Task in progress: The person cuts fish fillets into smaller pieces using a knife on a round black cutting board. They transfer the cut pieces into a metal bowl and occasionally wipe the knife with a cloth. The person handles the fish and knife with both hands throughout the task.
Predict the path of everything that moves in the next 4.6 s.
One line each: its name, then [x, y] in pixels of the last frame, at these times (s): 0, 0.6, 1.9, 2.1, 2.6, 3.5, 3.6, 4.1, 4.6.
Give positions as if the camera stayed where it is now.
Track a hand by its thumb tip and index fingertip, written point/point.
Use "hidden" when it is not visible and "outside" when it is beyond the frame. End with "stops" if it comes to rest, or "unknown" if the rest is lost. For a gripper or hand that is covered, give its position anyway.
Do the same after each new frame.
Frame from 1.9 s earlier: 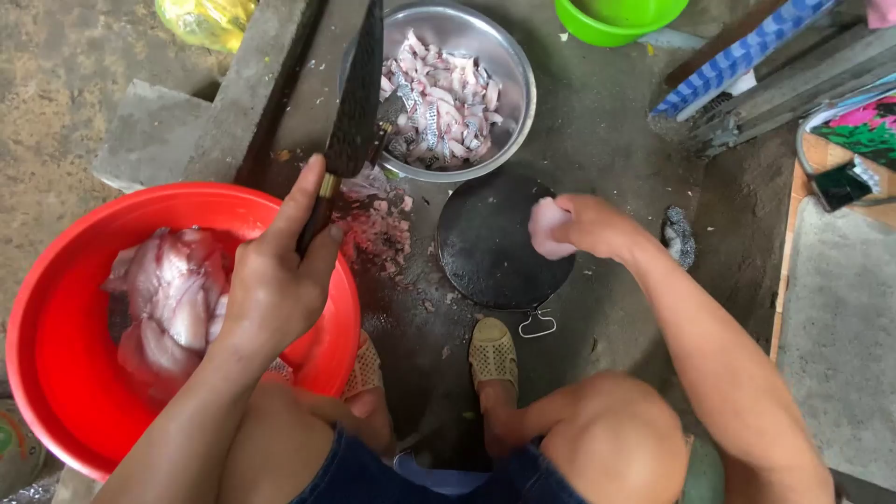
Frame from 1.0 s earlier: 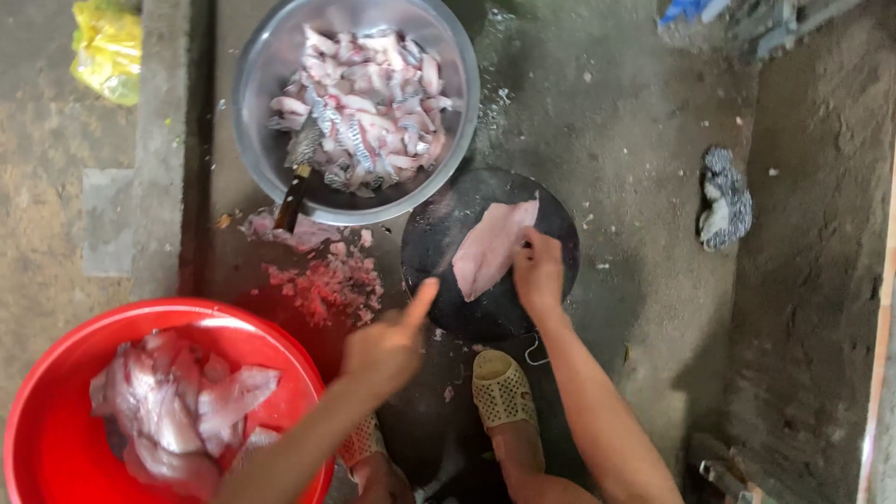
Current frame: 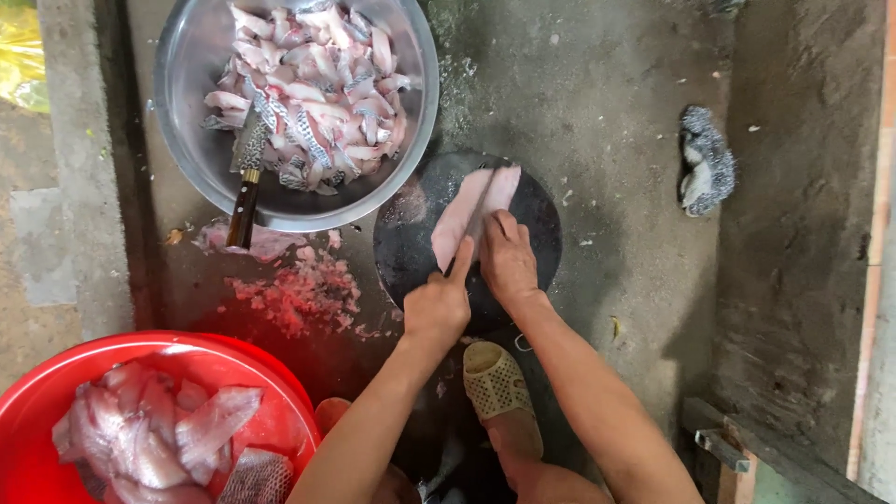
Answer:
large dark-bladed knife: [473, 217] [478, 204] [467, 231] [450, 263] [433, 305] [468, 215] stops
left hand: [459, 287]/[465, 240] [455, 272]/[467, 225] [431, 321]/[449, 263] [419, 356]/[435, 294] [397, 404]/[418, 338] [424, 284]/[446, 246] [415, 278]/[440, 238] [422, 275]/[441, 240] [437, 274]/[460, 229]
right hand: [485, 238]/[484, 221] [500, 182]/[505, 172] [507, 175]/[510, 171] [512, 177]/[512, 172] [514, 177]/[510, 164] [505, 190]/[507, 180] [509, 190]/[508, 179] [508, 190]/[510, 177] [499, 190]/[498, 180]

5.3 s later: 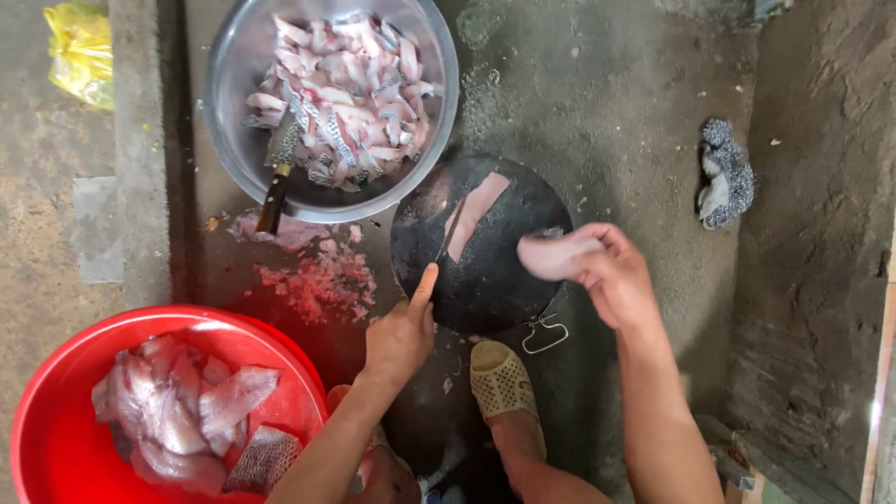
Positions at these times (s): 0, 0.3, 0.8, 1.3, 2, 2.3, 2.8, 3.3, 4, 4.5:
large dark-bladed knife: [444, 245] [391, 267] [405, 283] [405, 284] [412, 286] [415, 286] [450, 268] [452, 262] [458, 234] [462, 223]
pink fish fillet: [557, 255] [490, 281] [519, 249] stops
narrow pink fish strip: [475, 214] [475, 214] [473, 199] [467, 204] [465, 250] [467, 259] [465, 262] [470, 263] [478, 261] [478, 259]
left hand: [426, 311]/[432, 265] [395, 347]/[377, 308] [407, 365]/[390, 324] [407, 367]/[389, 326] [414, 361]/[400, 320] [416, 350]/[412, 309] [440, 335]/[442, 294] [441, 338]/[447, 294] [445, 313]/[455, 267] [449, 301]/[457, 254]
right hand: [578, 259]/[582, 237] [517, 277]/[504, 260] [446, 227]/[484, 207] [465, 208]/[463, 212] [464, 273]/[484, 257] [480, 281]/[486, 269] [476, 236]/[478, 222] [480, 233]/[483, 229] [485, 227]/[492, 228] [486, 225]/[491, 225]

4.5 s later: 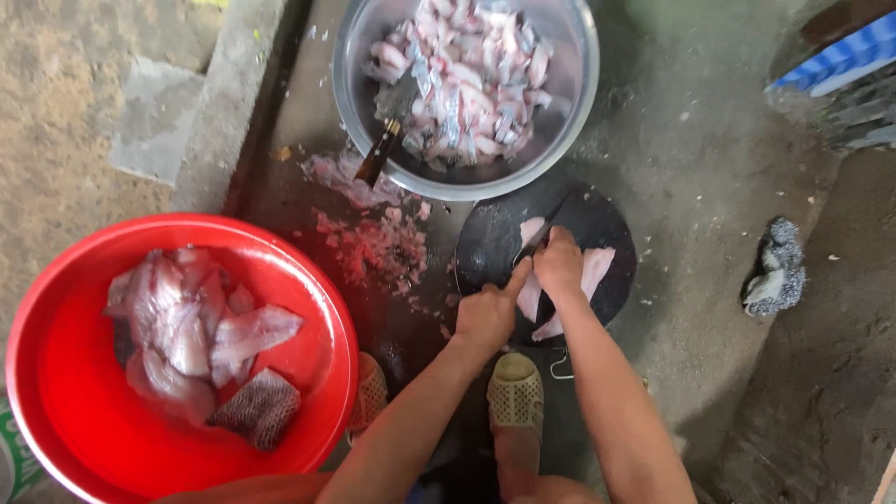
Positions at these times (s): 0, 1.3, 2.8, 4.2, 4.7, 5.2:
large dark-bladed knife: [539, 235] [523, 248] [518, 271] [519, 292] [521, 286] [542, 262]
narrow pink fish strip: [529, 273] [528, 271] [526, 273] [528, 264] [527, 262] [529, 255]
left hand: [500, 304]/[524, 263] [491, 306]/[512, 263] [477, 334]/[502, 291] [477, 351]/[505, 318] [477, 344]/[505, 310] [503, 326]/[525, 284]
right hand: [545, 243]/[549, 245] [543, 254]/[549, 245] [545, 255]/[546, 254] [543, 271]/[546, 273] [544, 269]/[547, 273] [536, 278]/[547, 273]

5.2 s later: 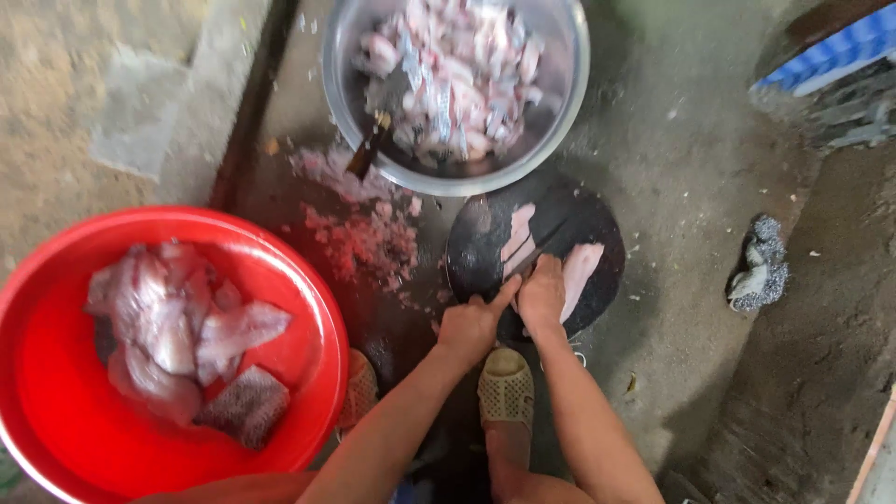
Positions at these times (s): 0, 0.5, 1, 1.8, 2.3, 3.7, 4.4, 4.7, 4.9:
large dark-bladed knife: [532, 256] [521, 262] [508, 288] [516, 289] [506, 295] [541, 241] [508, 281] [525, 286] [527, 286]
left hand: [493, 320]/[515, 278] [480, 312]/[506, 274] [461, 342]/[493, 307] [469, 346]/[499, 310] [461, 352]/[488, 313] [501, 291]/[528, 258] [472, 335]/[496, 300] [488, 344]/[511, 306] [489, 345]/[510, 304]
right hand: [526, 273]/[537, 268] [531, 266]/[534, 264] [520, 286]/[539, 271] [524, 286]/[529, 285] [525, 286]/[529, 278] [500, 301]/[510, 289] [568, 282]/[568, 270] [559, 270]/[561, 257] [548, 267]/[553, 252]

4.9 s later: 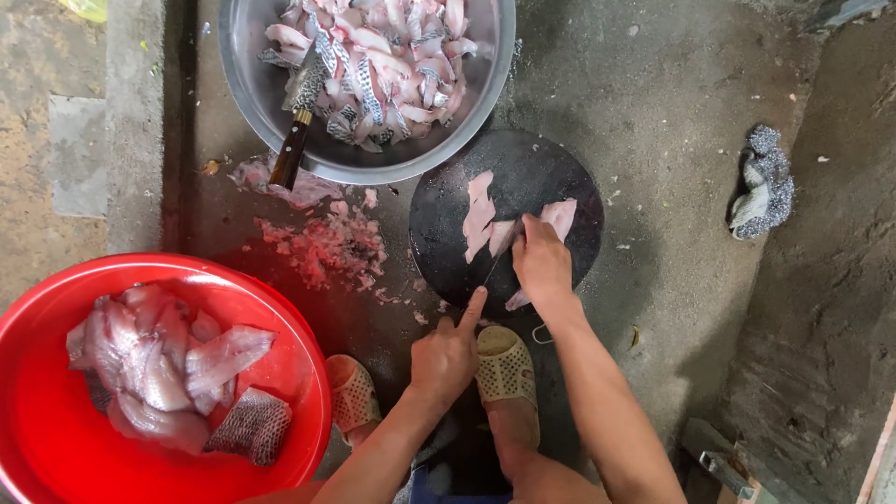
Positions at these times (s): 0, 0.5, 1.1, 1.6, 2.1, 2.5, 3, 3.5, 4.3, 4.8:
large dark-bladed knife: [496, 263] [513, 230] [500, 248] [452, 256] [443, 231] [481, 264] [311, 262] [262, 222] [346, 254] [392, 263]
pink fish fillet: [557, 224] [557, 224] [557, 224] [557, 224] [557, 224] [557, 224] [557, 224] [564, 242] [527, 249] [539, 237]
narrow pink fish strip: [484, 221] [484, 221] [484, 221] [484, 221] [487, 222] [508, 236] [436, 96] hidden hidden hidden
left hand: [467, 333]/[479, 287] [481, 302]/[497, 259] [467, 320]/[484, 273] [443, 326]/[447, 282] [400, 275]/[426, 244] [432, 320]/[456, 285] [281, 387]/[264, 317] [241, 366]/[211, 288] [309, 356]/[304, 286] [360, 343]/[367, 284]
right hand: [521, 235]/[524, 218] [518, 239]/[525, 232] [522, 233]/[526, 228] [508, 241]/[516, 220] [502, 207]/[509, 204] [540, 209]/[519, 214] [485, 49]/[444, 44] [536, 250]/[575, 245] [542, 263]/[521, 248] [544, 250]/[551, 248]

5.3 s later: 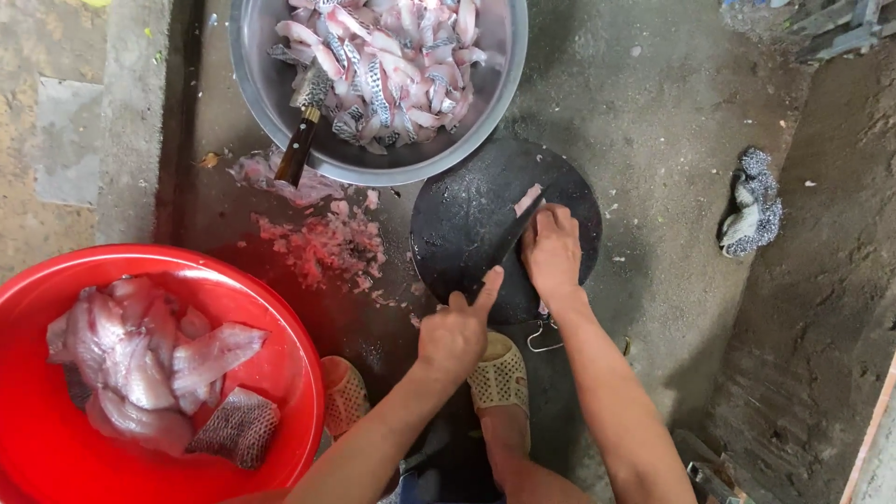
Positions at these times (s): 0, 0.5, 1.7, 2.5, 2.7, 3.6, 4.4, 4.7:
large dark-bladed knife: [510, 241] [511, 241] [531, 207] [515, 247] [519, 242] [550, 198] [525, 222] [536, 190]
pink fish fillet: [532, 217] [533, 217] [533, 218] [537, 218] [537, 218] [540, 216] [542, 238] [543, 235]
left hand: [469, 312]/[498, 271] [474, 315]/[503, 271] [488, 282]/[513, 238] [478, 326]/[502, 281] [478, 316]/[508, 272] [511, 266]/[535, 224] [495, 290]/[512, 243] [514, 250]/[527, 202]

